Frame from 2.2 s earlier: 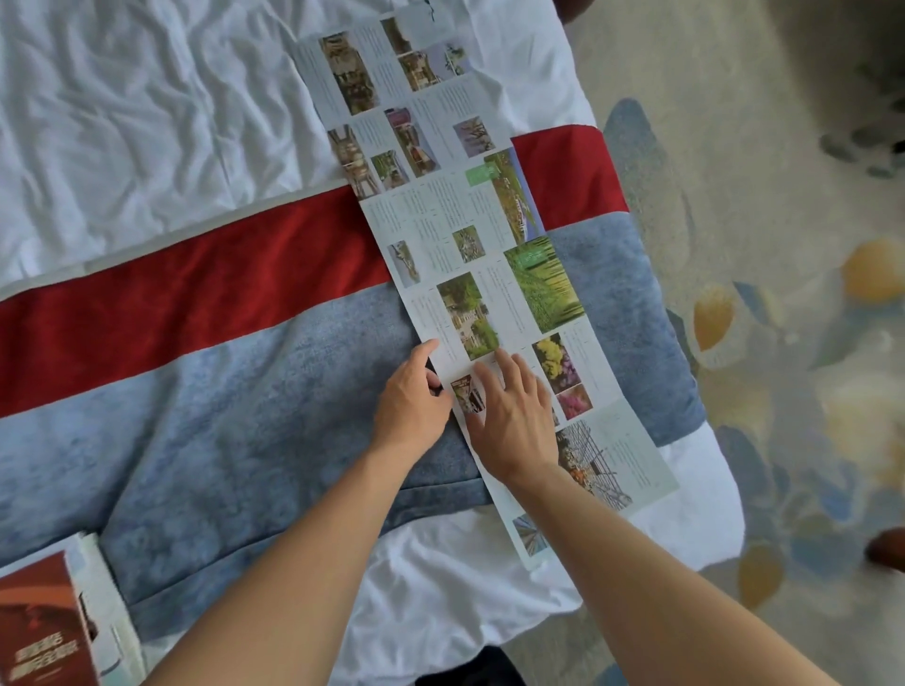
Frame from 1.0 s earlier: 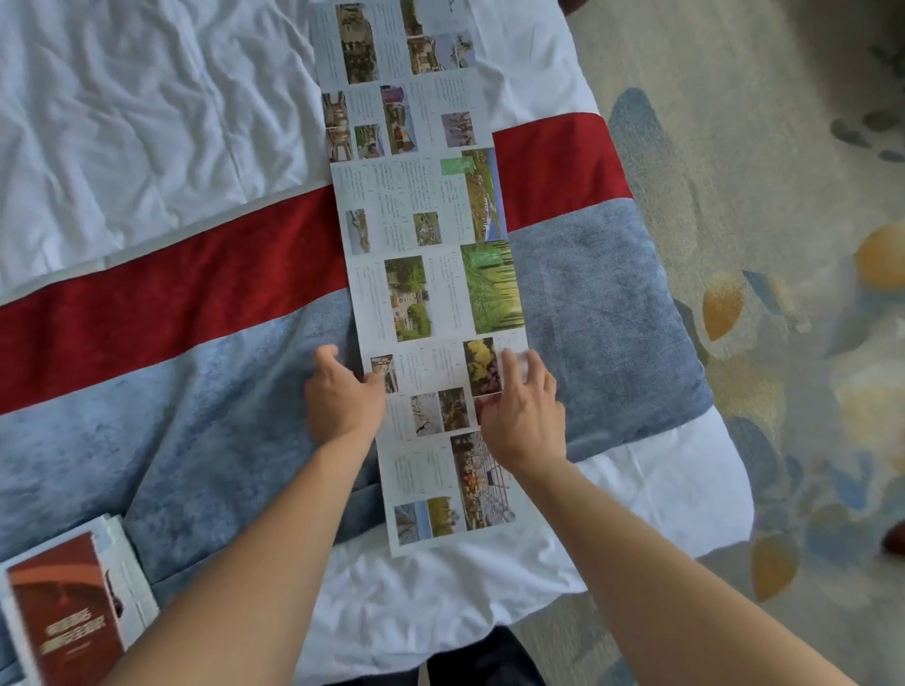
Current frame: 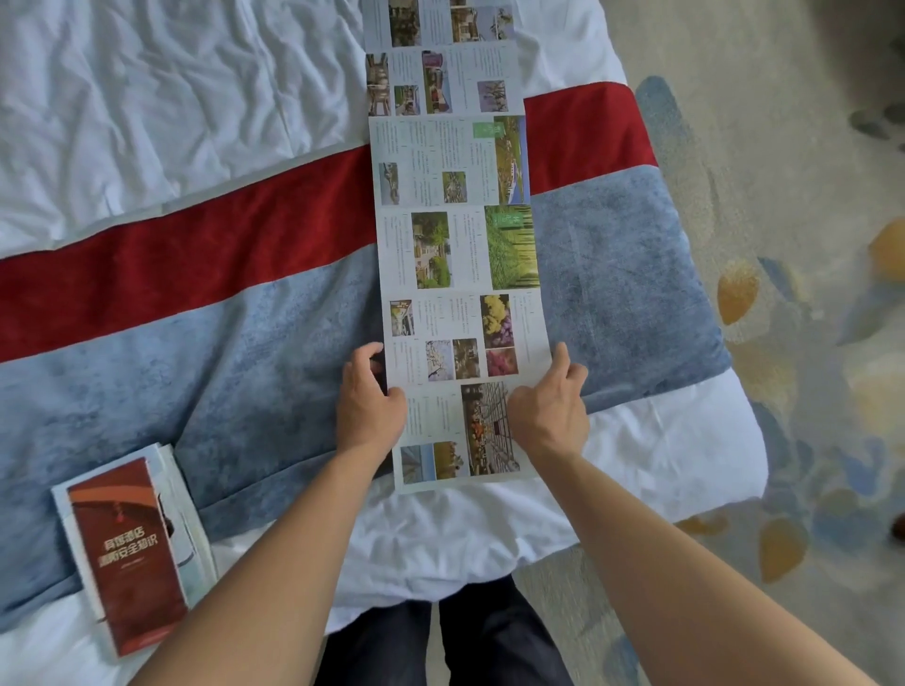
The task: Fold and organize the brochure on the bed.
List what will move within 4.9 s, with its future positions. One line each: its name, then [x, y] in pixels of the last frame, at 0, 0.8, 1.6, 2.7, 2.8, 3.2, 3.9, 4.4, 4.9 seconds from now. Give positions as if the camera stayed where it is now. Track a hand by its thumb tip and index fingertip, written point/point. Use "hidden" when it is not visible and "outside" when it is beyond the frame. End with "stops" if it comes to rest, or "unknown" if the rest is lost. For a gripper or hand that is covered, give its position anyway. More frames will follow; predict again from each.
fold-out brochure with blossom cover: [452, 233] [452, 210] [458, 170] [480, 209] [485, 202] [493, 201] [496, 212] [485, 235] [444, 251]
left hand: [394, 387]/[382, 347] [361, 388]/[367, 353] [395, 316]/[383, 319] [413, 286]/[415, 268] [414, 284]/[416, 265] [424, 262]/[426, 242] [427, 268]/[433, 223] [419, 283]/[436, 243] [405, 305]/[409, 269]
right hand: [532, 395]/[560, 350] [547, 372]/[539, 362] [550, 286]/[549, 292] [478, 286]/[477, 287] [483, 284]/[476, 266] [485, 292]/[492, 238] [471, 279]/[497, 229] [467, 300]/[494, 248] [455, 322]/[465, 286]

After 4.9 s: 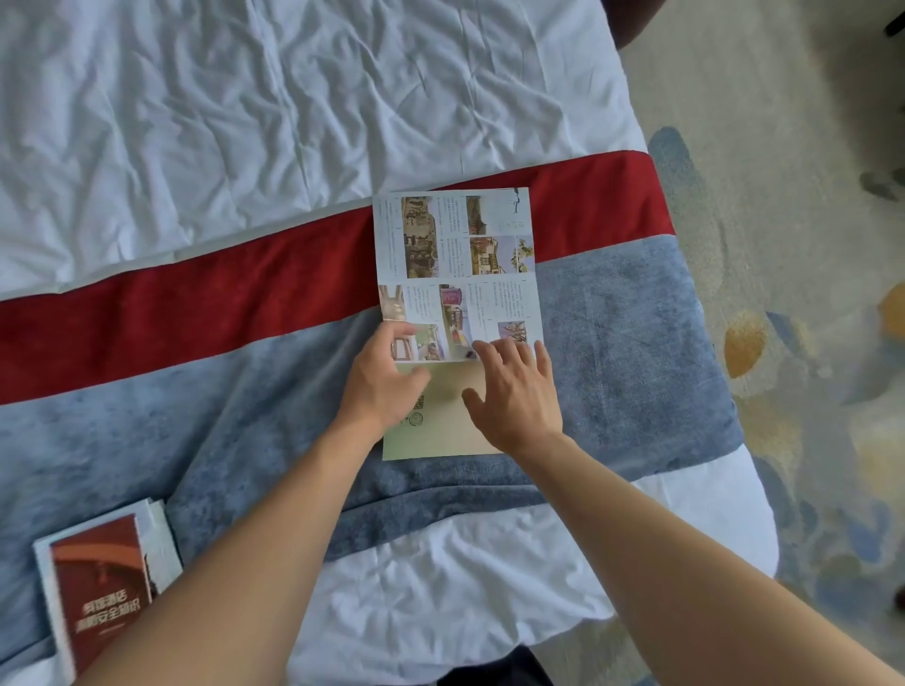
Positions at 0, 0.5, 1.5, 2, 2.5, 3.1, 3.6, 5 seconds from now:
fold-out brochure with blossom cover: [460, 318] [443, 336] [424, 362] [421, 354] [445, 363] [397, 393] [399, 416] [75, 603]
left hand: [416, 373]/[423, 335] [408, 382]/[414, 374] [368, 356]/[373, 348] [382, 343]/[385, 315] [416, 355]/[414, 351] [370, 403]/[357, 389] [358, 419]/[334, 383] [32, 644]/[18, 589]
right hand: [466, 390]/[478, 353] [466, 403]/[474, 357] [466, 357]/[454, 309] [449, 359]/[439, 314] [452, 368]/[431, 314] [436, 415]/[415, 406] [444, 428]/[438, 363] [130, 616]/[102, 542]

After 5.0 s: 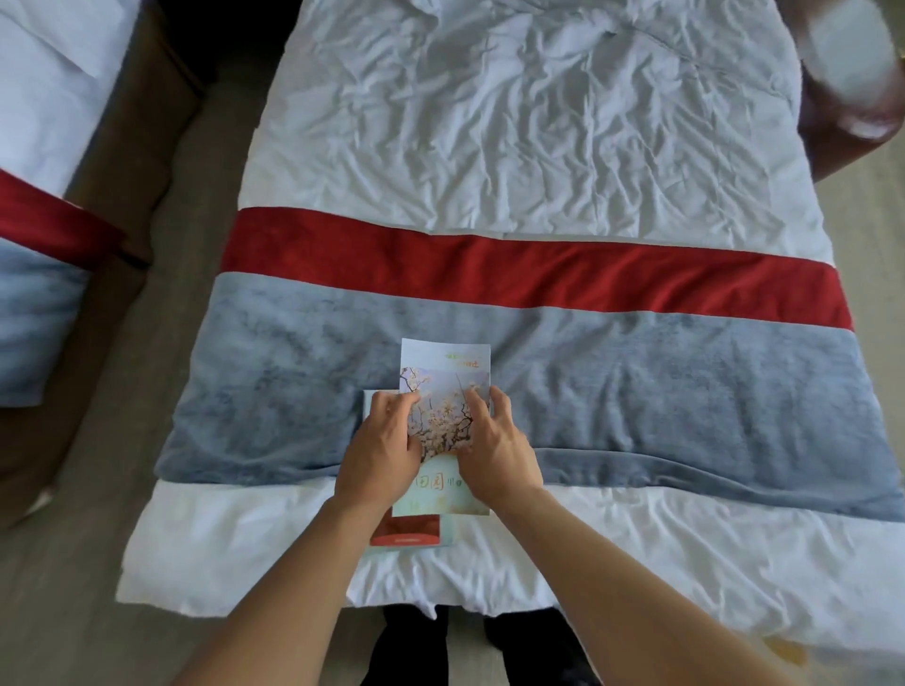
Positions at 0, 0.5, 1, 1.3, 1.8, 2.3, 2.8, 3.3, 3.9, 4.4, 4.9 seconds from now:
fold-out brochure with blossom cover: [443, 424] [406, 453] [411, 457] [410, 458] [410, 460] [406, 459] [411, 459] [411, 432] [414, 394] [418, 385] [421, 402]
stack of assorted brochures: [403, 488] [403, 488] [403, 488] [403, 488] [409, 470] [409, 469] [410, 467] [408, 438] [413, 390] [418, 385] [423, 404]
left hand: [409, 442]/[417, 399] [380, 471]/[380, 435] [383, 485]/[386, 446] [385, 487]/[387, 449] [379, 456]/[364, 433] [383, 458]/[391, 419] [383, 453]/[367, 421] [378, 428]/[361, 404] [382, 403]/[367, 395] [380, 387]/[361, 352] [385, 394]/[377, 345]
right hand: [472, 449]/[467, 391] [432, 472]/[426, 422] [433, 482]/[436, 434] [432, 483]/[433, 438] [426, 468]/[456, 416] [421, 480]/[414, 431] [425, 462]/[448, 420] [430, 437]/[450, 407] [447, 408]/[458, 392] [450, 398]/[468, 351] [451, 410]/[456, 342]

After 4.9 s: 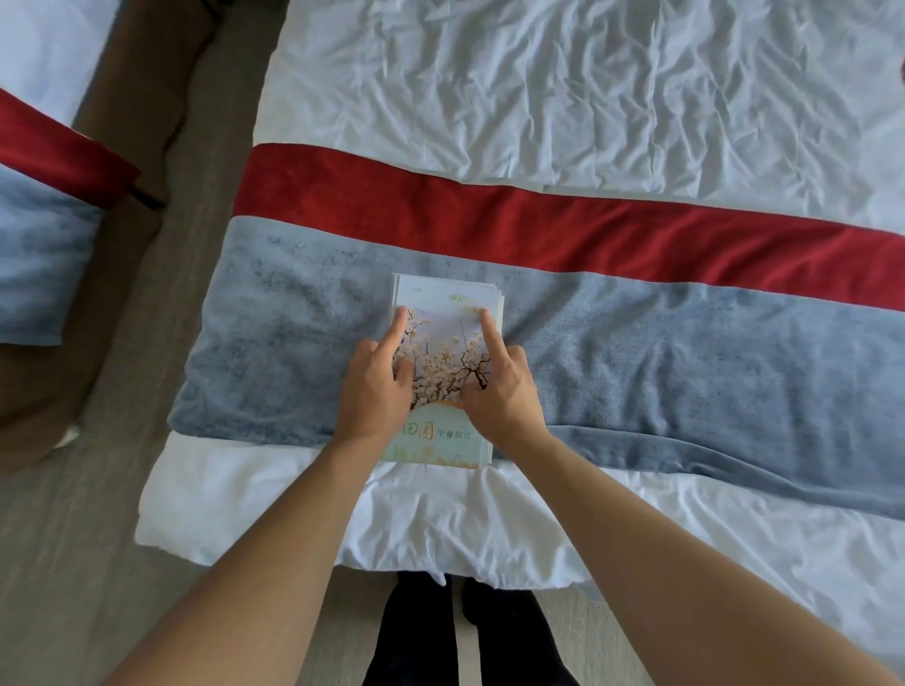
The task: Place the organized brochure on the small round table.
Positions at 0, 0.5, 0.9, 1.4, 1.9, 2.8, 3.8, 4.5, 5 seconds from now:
fold-out brochure with blossom cover: [443, 371] [439, 246] [490, 39] outside hidden hidden hidden hidden outside
stack of assorted brochures: [444, 373] [441, 249] [496, 33] hidden hidden hidden hidden hidden outside
left hand: [404, 359]/[397, 306] [381, 222]/[373, 130] [406, 18]/outside unknown
right hand: [475, 381]/[484, 307] [489, 262]/[510, 128] [597, 77]/outside unknown

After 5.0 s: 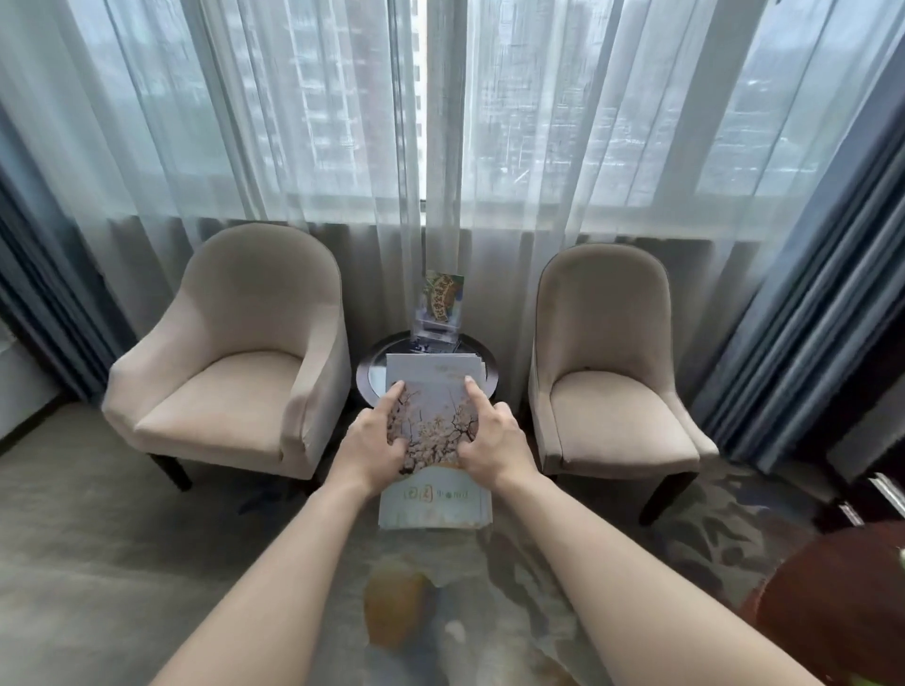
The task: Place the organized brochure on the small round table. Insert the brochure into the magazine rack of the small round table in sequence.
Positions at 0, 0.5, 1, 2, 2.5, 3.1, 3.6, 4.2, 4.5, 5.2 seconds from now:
fold-out brochure with blossom cover: [434, 438] [424, 355] [405, 313] [416, 337] [416, 364] [418, 375] [418, 371] [420, 375] [423, 370] [420, 327]
stack of assorted brochures: [437, 441] [427, 360] [407, 319] [418, 347] [418, 375] [419, 387] stops
left hand: [399, 438]/[398, 378] [395, 352]/[396, 311] [384, 312]/[386, 283] [402, 336]/[408, 318] [404, 361]/[410, 347] [407, 377]/[418, 366] [411, 370]/[409, 358] [411, 368]/[409, 364] [408, 364]/[410, 359] [406, 329]/[407, 326]
right hand: [464, 440]/[469, 373] [443, 352]/[448, 304] [420, 314]/[428, 279] [428, 340]/[437, 321] [426, 369]/[437, 351] [427, 380]/[428, 368] [425, 374]/[438, 366] [428, 379]/[438, 377] [433, 374]/[439, 370] [432, 332]/[435, 327]

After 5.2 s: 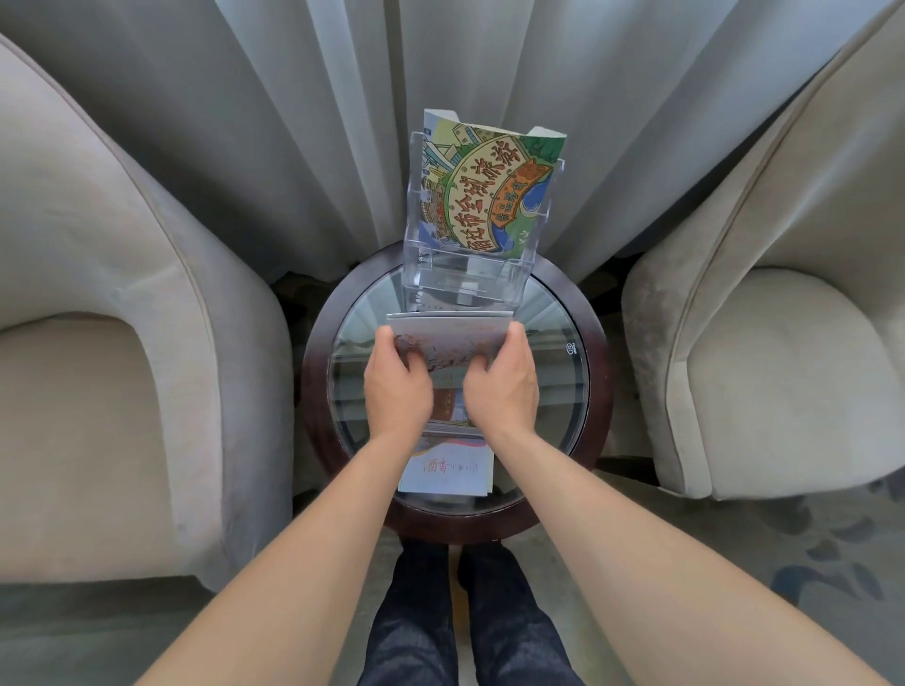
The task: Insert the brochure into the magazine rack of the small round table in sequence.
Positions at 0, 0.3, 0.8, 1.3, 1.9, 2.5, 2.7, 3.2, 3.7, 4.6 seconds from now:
fold-out brochure with blossom cover: [448, 344] [460, 349] [482, 268] [477, 189] [488, 172] [480, 223] [476, 227] [474, 211] stops
left hand: [408, 351]/[411, 348] [407, 354]/[419, 350] [421, 271]/[432, 269] [414, 179]/[424, 181] [424, 162]/[433, 163] [423, 217]/[433, 219] [421, 222]/[422, 221] [430, 232]/[418, 209] [439, 234]/[420, 204] [441, 243]/[423, 204]
right hand: [484, 355]/[491, 338] [499, 362]/[502, 354] [529, 281]/[529, 272] [534, 205]/[534, 198] [542, 191]/[535, 184] [519, 233]/[518, 230] [521, 229]/[517, 226] [513, 234]/[520, 208] [507, 245]/[528, 209] [504, 254]/[538, 221]

